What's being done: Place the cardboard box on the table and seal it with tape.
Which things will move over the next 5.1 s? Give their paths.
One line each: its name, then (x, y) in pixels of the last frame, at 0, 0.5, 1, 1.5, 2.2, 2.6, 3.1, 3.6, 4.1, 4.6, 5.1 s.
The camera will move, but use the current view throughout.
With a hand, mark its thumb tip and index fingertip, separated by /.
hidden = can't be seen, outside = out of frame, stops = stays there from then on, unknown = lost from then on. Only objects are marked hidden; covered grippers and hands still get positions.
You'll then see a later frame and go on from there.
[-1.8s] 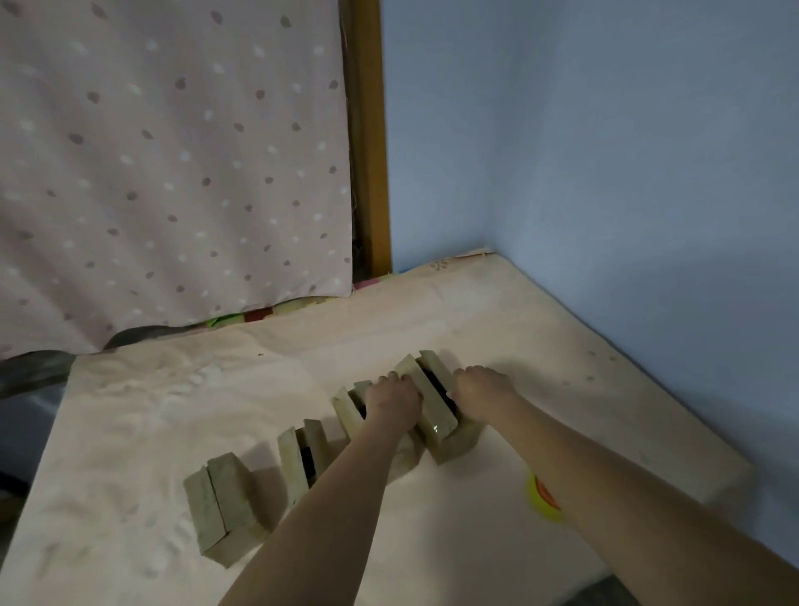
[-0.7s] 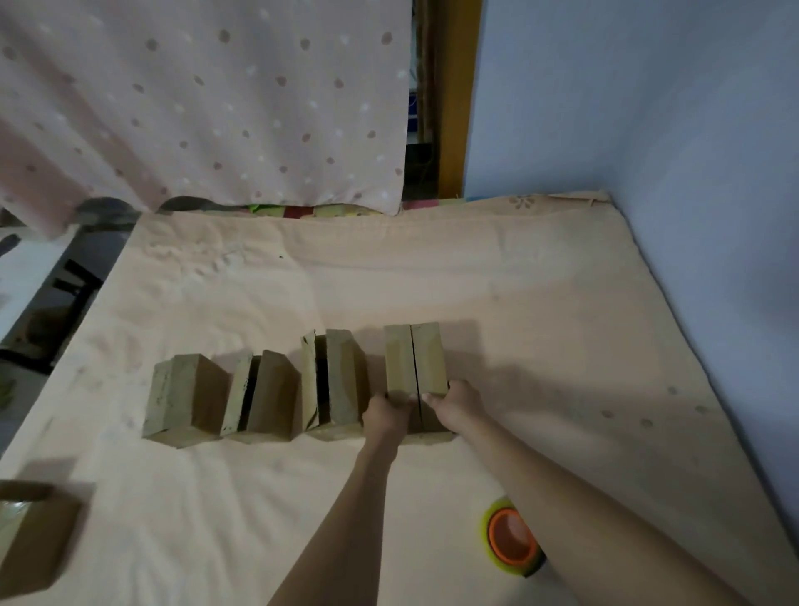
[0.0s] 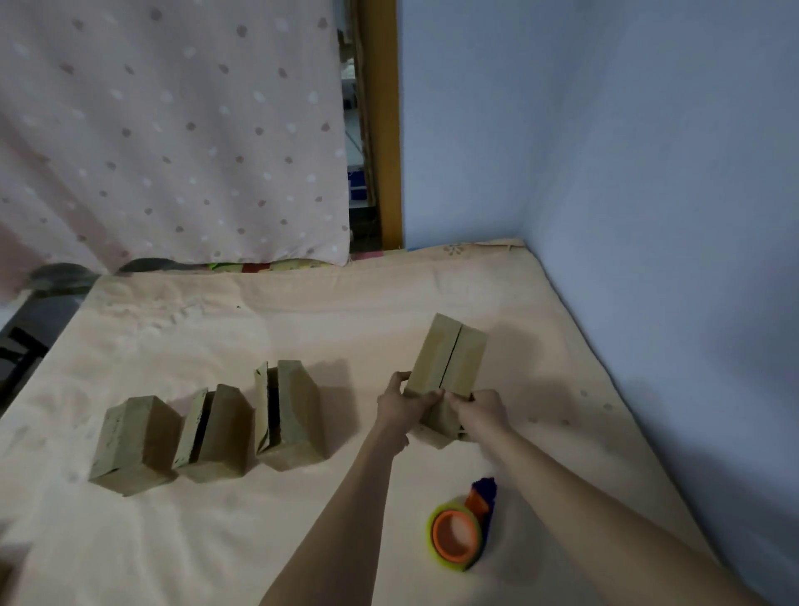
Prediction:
brown cardboard box: (446, 377) (571, 444) (609, 501) (596, 532) (605, 541) stops
orange and blue tape dispenser: (463, 526) (463, 526) (463, 526) (463, 526) (456, 511) (456, 504) (526, 485) (557, 509) (560, 510) stops
left hand: (440, 385)/(416, 375) (559, 450)/(526, 423) (581, 490)/(559, 458) (566, 520)/(527, 481) (490, 544)/(453, 525) (469, 534)/(469, 536) (535, 472)/(535, 479) (572, 485)/(565, 501) (578, 486)/(563, 499) (596, 494)/(561, 504) (594, 494)/(557, 506)
right hand: (445, 392)/(456, 401) (558, 458)/(563, 465) (636, 466)/(666, 463) (632, 509)/(644, 505) (577, 537)/(577, 483) (583, 539)/(576, 482) (586, 513)/(577, 472) (635, 492)/(623, 493) (627, 515)/(618, 507) (633, 503)/(640, 507) (686, 519)/(688, 525)

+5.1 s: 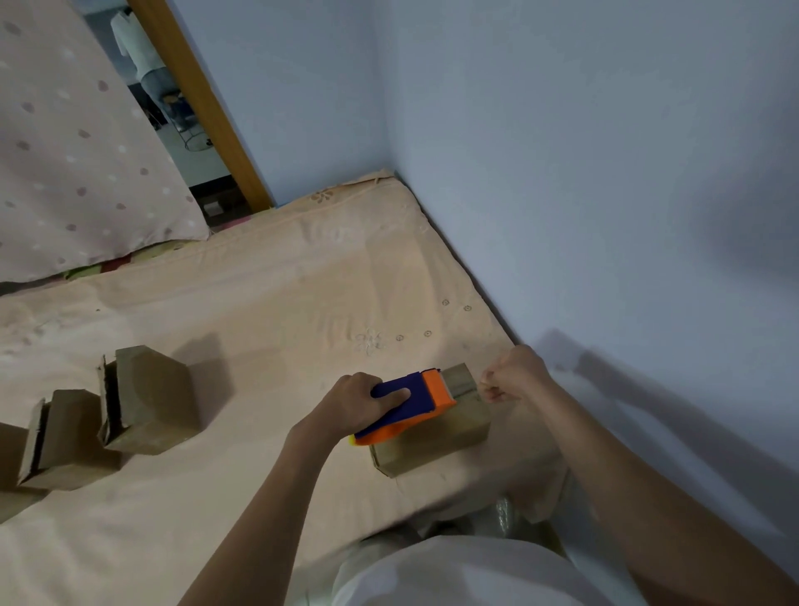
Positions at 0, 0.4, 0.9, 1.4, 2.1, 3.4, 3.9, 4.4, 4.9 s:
orange and blue tape dispenser: (402, 406) (407, 410) (409, 409) (409, 410) (401, 409) (377, 423) (349, 436) (348, 435) (344, 442)
left hand: (406, 386)/(382, 406) (415, 389)/(390, 405) (416, 387)/(391, 402) (416, 387)/(392, 401) (411, 390)/(382, 405) (391, 404)/(359, 414) (366, 413)/(336, 421) (367, 415)/(337, 418) (357, 419)/(331, 427)
right hand: (493, 384)/(491, 389) (489, 386)/(490, 392) (483, 389)/(486, 392) (460, 382)/(470, 391) (459, 391)/(476, 395) (423, 433)/(439, 429) (426, 442)/(431, 395) (406, 438)/(423, 422) (405, 447)/(412, 425)

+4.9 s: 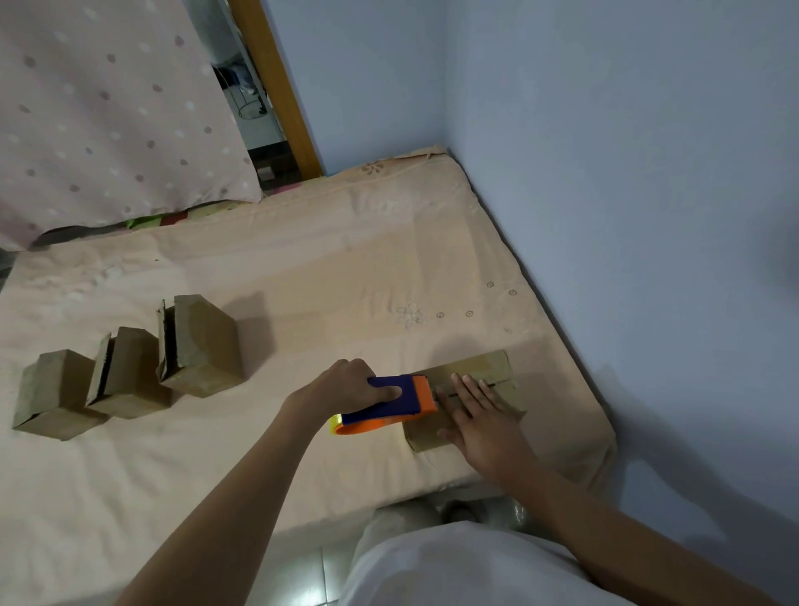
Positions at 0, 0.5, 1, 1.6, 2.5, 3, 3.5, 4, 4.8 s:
orange and blue tape dispenser: (385, 404) (368, 408) (361, 411) (358, 408) (349, 411) (335, 415) (350, 407) (310, 397) (342, 429)
left hand: (398, 384)/(371, 390) (379, 387)/(351, 402) (375, 393)/(349, 403) (376, 392)/(350, 395) (364, 394)/(342, 405) (354, 399)/(328, 406) (380, 388)/(358, 374) (336, 382)/(324, 382) (390, 396)/(395, 407)
right hand: (442, 418)/(449, 399) (442, 415)/(448, 398) (442, 425)/(447, 399) (423, 432)/(422, 402) (416, 417)/(424, 405) (416, 414)/(423, 406) (418, 411)/(423, 408) (414, 415)/(423, 408) (418, 431)/(428, 408)

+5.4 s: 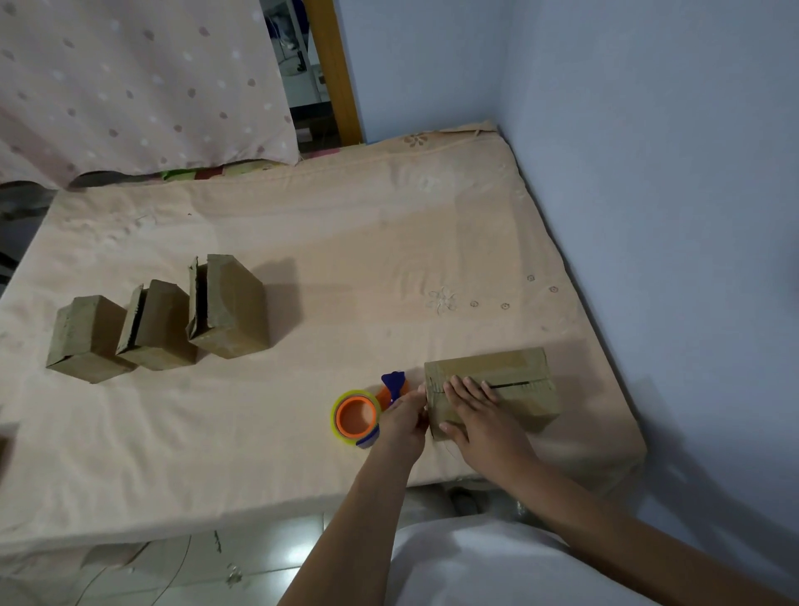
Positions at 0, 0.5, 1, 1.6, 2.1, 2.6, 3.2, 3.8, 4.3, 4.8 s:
brown cardboard box: (492, 392) (492, 392) (491, 395) (491, 393) (490, 395) (493, 395) (491, 388) (471, 380) (467, 375) (466, 374)
left hand: (432, 393)/(433, 390) (444, 377)/(428, 370) (469, 374)/(429, 377) (451, 372)/(434, 382) (450, 396)/(437, 385) (440, 382)/(441, 386) (455, 384)/(435, 382) (458, 376)/(437, 370) (459, 371)/(435, 362) (455, 373)/(442, 379)
right hand: (445, 428)/(454, 409) (460, 383)/(456, 367) (484, 371)/(544, 358) (536, 363)/(541, 362) (534, 382)/(541, 359) (537, 365)/(542, 359) (492, 364)/(506, 357) (482, 368)/(507, 391) (473, 369)/(477, 367) (471, 370)/(481, 367)

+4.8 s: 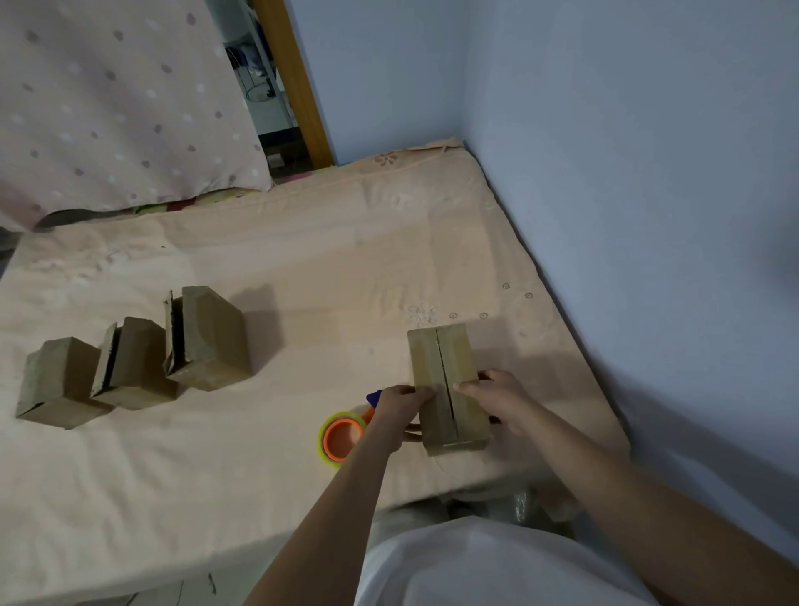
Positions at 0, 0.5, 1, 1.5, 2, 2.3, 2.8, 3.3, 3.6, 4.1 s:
brown cardboard box: (448, 387) (449, 386) (446, 379) (444, 354) stops
orange and blue tape dispenser: (351, 432) (356, 423) (360, 410) (356, 394) (375, 388) (382, 390) (394, 389) (371, 398) (380, 399) (380, 403)
left hand: (437, 387)/(426, 394) (374, 434)/(353, 437) (348, 405)/(344, 428) (346, 376)/(345, 398) (364, 371)/(356, 394) (376, 368)/(365, 392) (404, 371)/(381, 387) (384, 378)/(359, 390) (392, 376)/(372, 389) (393, 381)/(374, 392)
right hand: (453, 383)/(463, 379) (454, 381)/(462, 382) (452, 372)/(456, 377) (455, 331)/(463, 326) (420, 370)/(416, 372) (428, 376)/(427, 377) (445, 366)/(448, 371) (491, 371)/(492, 383) (495, 371)/(497, 385) (493, 375)/(495, 390)

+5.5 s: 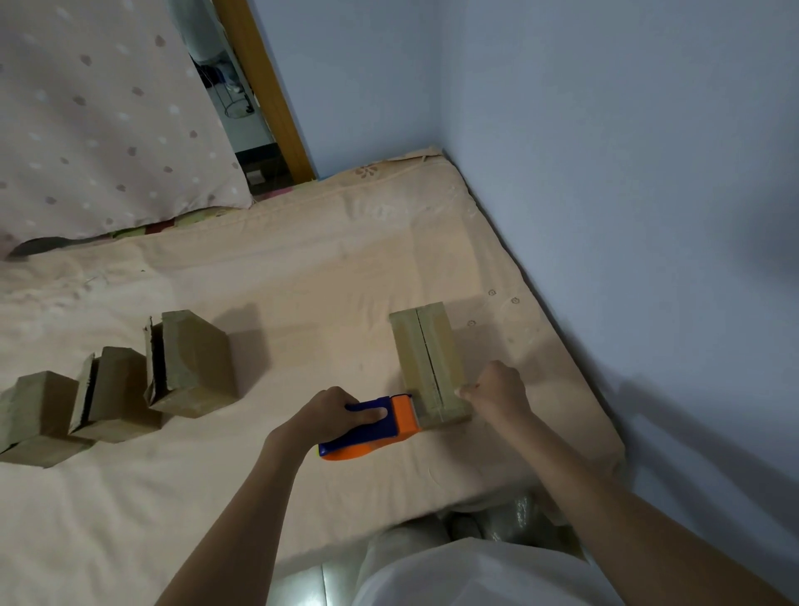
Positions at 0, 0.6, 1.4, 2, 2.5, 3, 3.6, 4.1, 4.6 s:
orange and blue tape dispenser: (371, 426) (370, 427) (369, 429) (362, 430) (354, 432) (310, 405) (327, 442) stops
left hand: (382, 405)/(361, 417) (383, 407)/(359, 419) (384, 410)/(356, 425) (373, 411)/(348, 426) (378, 408)/(340, 414) (328, 393)/(308, 406) (367, 414)/(366, 418) (406, 415)/(406, 414) (415, 420)/(414, 418)
right hand: (457, 388)/(481, 392) (436, 393)/(465, 385) (419, 403)/(417, 347) stops

